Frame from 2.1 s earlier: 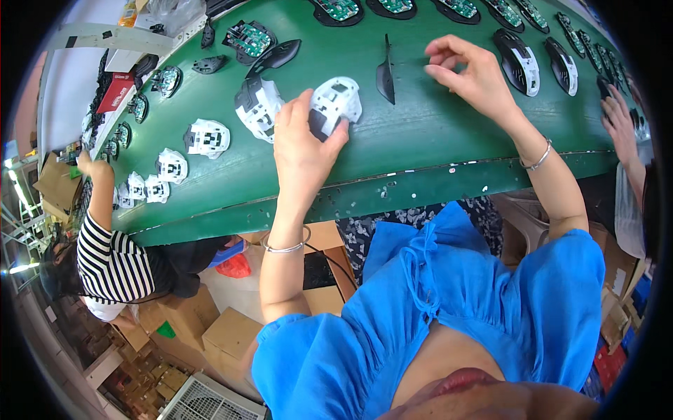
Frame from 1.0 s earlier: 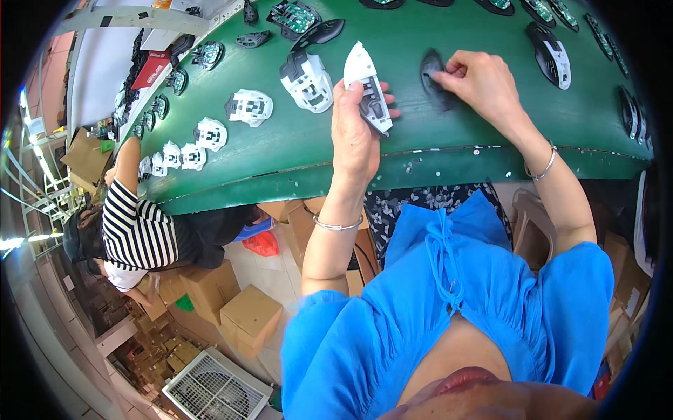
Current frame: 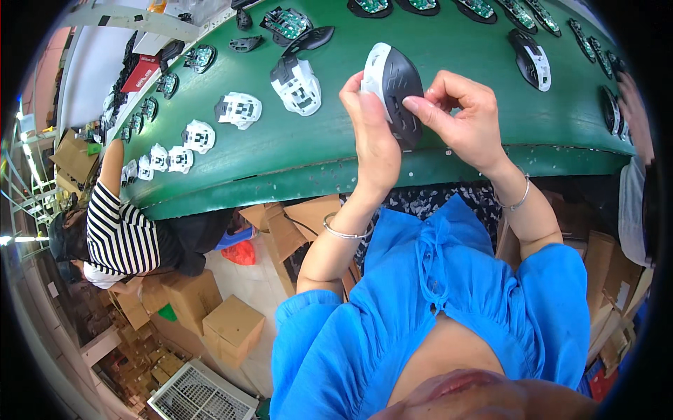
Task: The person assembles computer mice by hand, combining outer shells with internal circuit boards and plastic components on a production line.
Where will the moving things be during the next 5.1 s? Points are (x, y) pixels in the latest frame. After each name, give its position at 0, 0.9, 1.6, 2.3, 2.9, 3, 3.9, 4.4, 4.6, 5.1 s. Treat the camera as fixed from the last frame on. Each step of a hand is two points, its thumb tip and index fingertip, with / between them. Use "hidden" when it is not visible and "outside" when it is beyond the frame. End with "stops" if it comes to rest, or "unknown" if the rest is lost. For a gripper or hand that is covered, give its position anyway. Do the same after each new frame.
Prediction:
white mouse shell: (379, 84) (407, 110) (413, 90) (506, 59) (515, 52) stops
black mouse side panel: (403, 94) (420, 133) (418, 107) (499, 69) (505, 57) stops
white mouse shell: (297, 86) (297, 86) (297, 86) (297, 86) (298, 78) (295, 81) (321, 73) (322, 105) (303, 94) (309, 107)
black mouse side panel: (310, 40) (310, 40) (310, 40) (310, 40) (313, 38) (319, 39) (379, 80) (314, 81) (316, 99) (332, 113)
left hand: (359, 90)/(369, 72) (411, 152)/(383, 88) (401, 131)/(391, 96) (328, 88)/(306, 63) (313, 94)/(274, 69) (310, 97)/(274, 71) (366, 78)/(312, 78) (328, 94)/(322, 66) (305, 84)/(313, 67) (357, 136)/(305, 82)
right hand: (410, 102)/(430, 108) (428, 129)/(423, 123) (424, 114)/(414, 87) (512, 77)/(510, 48) (325, 33)/(318, 25) (328, 31)/(320, 26) (379, 67)/(393, 53) (339, 70)/(360, 82) (333, 84)/(363, 96) (361, 127)/(389, 122)

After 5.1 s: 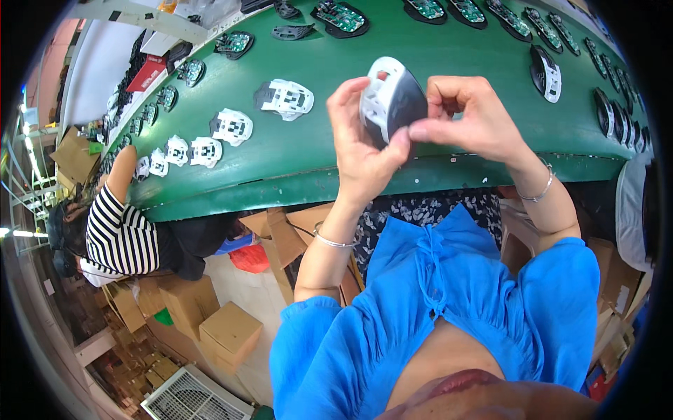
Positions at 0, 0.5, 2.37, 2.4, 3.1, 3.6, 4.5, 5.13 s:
white mouse shell: (383, 100) (414, 123) (545, 71) stops
black mouse side panel: (406, 107) (432, 146) (536, 78) stops
white mouse shell: (284, 99) (284, 99) (278, 79) (269, 82) (292, 127) (282, 95) (339, 112) (367, 93)
black mouse side panel: (293, 31) (293, 31) (287, 22) (287, 24) (245, 128) (261, 111) (351, 133) (369, 104)
left hand: (410, 133)/(361, 78) (431, 153)/(396, 95) (289, 96)/(275, 74) (285, 90)/(270, 74) (279, 86)/(335, 87) (339, 110)/(313, 71) (381, 154)/(332, 95) (372, 142)/(359, 111)
right hand: (417, 124)/(438, 122) (426, 128)/(434, 125) (315, 33)/(305, 26) (311, 31)/(301, 23) (313, 96)/(295, 96) (356, 105)/(369, 101) (390, 131)/(385, 120) (391, 112)/(379, 83)

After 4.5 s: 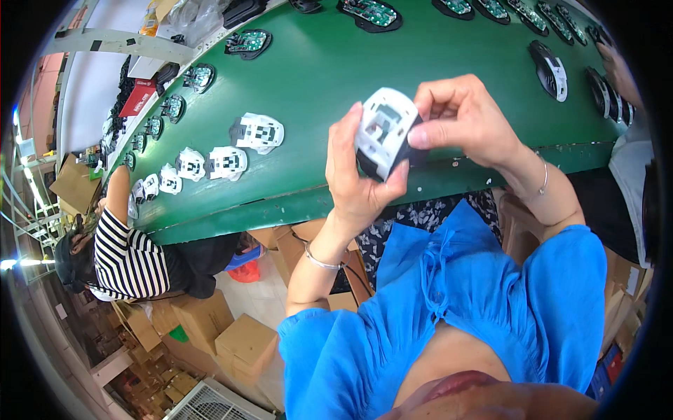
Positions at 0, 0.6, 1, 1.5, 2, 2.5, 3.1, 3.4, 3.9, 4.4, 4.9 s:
white mouse shell: (384, 130) (391, 104) (394, 107) (487, 41) (500, 52) (500, 52) (500, 52) (500, 52) (500, 52) hidden hidden
black mouse side panel: (405, 153) (400, 116) (398, 121) (474, 48) (464, 55) (464, 55) (464, 55) (464, 55) (464, 55) hidden hidden
white mouse shell: (258, 132) (258, 132) (258, 132) (258, 132) (257, 107) (310, 119) (318, 118) (312, 113) (328, 110) (349, 135) (371, 111)
black mouse side panel: (306, 4) (306, 4) (306, 4) (306, 4) (308, 36) (314, 104) (336, 114) (337, 121) (360, 107) (374, 160) (382, 128)
left hand: (404, 161)/(355, 107) (391, 149)/(374, 118) (386, 145)/(378, 112) (250, 151)/(252, 107) (265, 101)/(266, 91) (322, 107)/(329, 91) (283, 120)/(330, 93) (355, 132)/(321, 95) (363, 141)/(308, 98) (374, 171)/(326, 106) (374, 157)/(357, 106)
right hand: (417, 141)/(410, 130) (407, 119)/(391, 90) (409, 128)/(389, 97) (480, 49)/(498, 25) (330, 5)/outside (323, 94)/(291, 78) (360, 109)/(375, 115) (363, 125)/(389, 124) (373, 118)/(400, 127) (387, 140)/(379, 121) (390, 114)/(384, 95)

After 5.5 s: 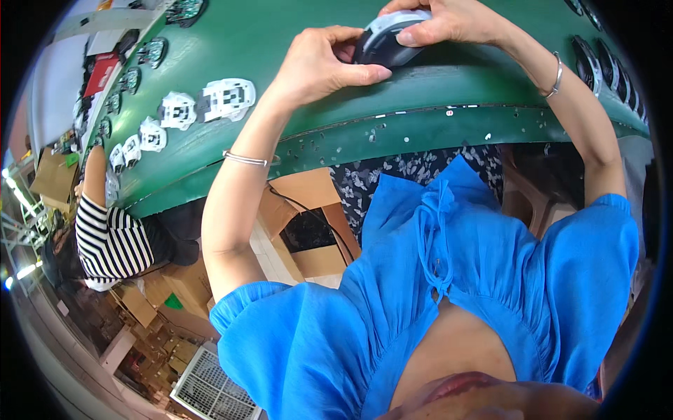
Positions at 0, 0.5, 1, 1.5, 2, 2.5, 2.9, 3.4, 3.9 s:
white mouse shell: (389, 29) (505, 2) (527, 6) stops
black mouse side panel: (394, 48) (491, 7) hidden hidden hidden (521, 14) stops
white mouse shell: (227, 100) (227, 100) (299, 13) (301, 16) (316, 8) (322, 19) (235, 46) (255, 75) (318, 87)
black mouse side panel: hidden hidden hidden hidden hidden (268, 4) outside (343, 5) (352, 68)
black mouse side panel: hidden hidden hidden hidden hidden (257, 26) (235, 4) stops
bunch of black side panels: hidden hidden hidden hidden outside (141, 76) stops
left hand: (378, 80)/(365, 43) (225, 115)/(211, 75) (317, 27)/(285, 2) (320, 39)/(287, 4) (334, 29)/outside (333, 44)/(309, 6) (256, 59)/(219, 48) (254, 75)/(256, 56) (294, 84)/(311, 54)
right hand: (406, 48)/(391, 25) (500, 17)/(529, 2) unknown

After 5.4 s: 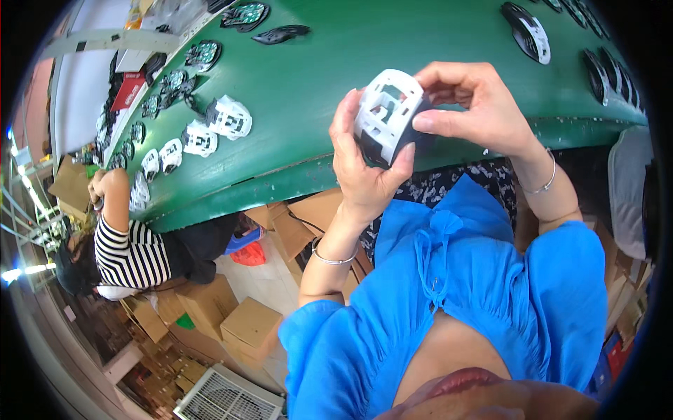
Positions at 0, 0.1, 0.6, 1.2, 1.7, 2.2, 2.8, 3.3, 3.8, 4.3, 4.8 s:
white mouse shell: (386, 115) (392, 115) (397, 76) (399, 72) (404, 79) (493, 25) stops
black mouse side panel: (411, 134) (415, 136) (405, 97) (399, 88) (403, 94) (480, 32) stops
white mouse shell: (229, 117) (229, 117) (229, 117) (229, 117) (229, 117) (229, 117) (229, 117) (229, 117) (229, 117) (229, 117) (250, 103)
black mouse side panel: (281, 34) (281, 34) (281, 34) (281, 34) (281, 34) (281, 34) (281, 34) (281, 34) (281, 34) (348, 40) (385, 51)
left hand: (408, 145)/(349, 95) (407, 149)/(354, 97) (387, 124)/(360, 82) (377, 101)/(363, 79) (374, 99)/(363, 74) (338, 103)/(321, 86) (351, 101)/(340, 86) (368, 106)/(360, 92) (275, 147)/(265, 126) (219, 140)/(211, 94) (251, 122)/(239, 90)
right hand: (421, 114)/(414, 91) (422, 133)/(416, 112) (415, 77)/(413, 78) (405, 91)/(394, 65) (398, 80)/(386, 59) (460, 38)/(494, 12) (472, 95)/(476, 84) (480, 94)/(486, 86) (351, 42)/(333, 23) (356, 34)/(354, 34) (389, 32)/(393, 24)

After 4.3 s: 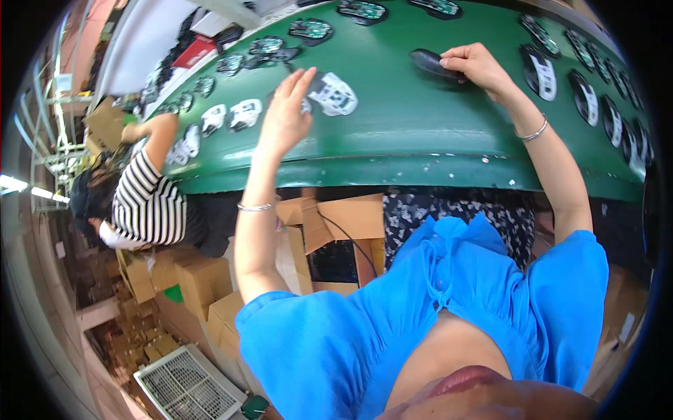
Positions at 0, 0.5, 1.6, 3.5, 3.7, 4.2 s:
white mouse shell: (333, 93) (339, 89) (399, 102) (463, 85) (459, 102) (452, 125)
black mouse side panel: (436, 65) (459, 82) (423, 105) (440, 102) (437, 119) (454, 144)
left hand: (302, 111)/(313, 68) (334, 106)/(330, 76) (441, 121)/(400, 92) (451, 123)/(434, 83) (432, 125)/(428, 87) (437, 145)/(432, 107)
right hand: (443, 62)/(439, 61) (467, 68)/(469, 62) (433, 114)/(445, 103) (481, 92)/(475, 91) (481, 113)/(492, 81) (466, 141)/(447, 102)

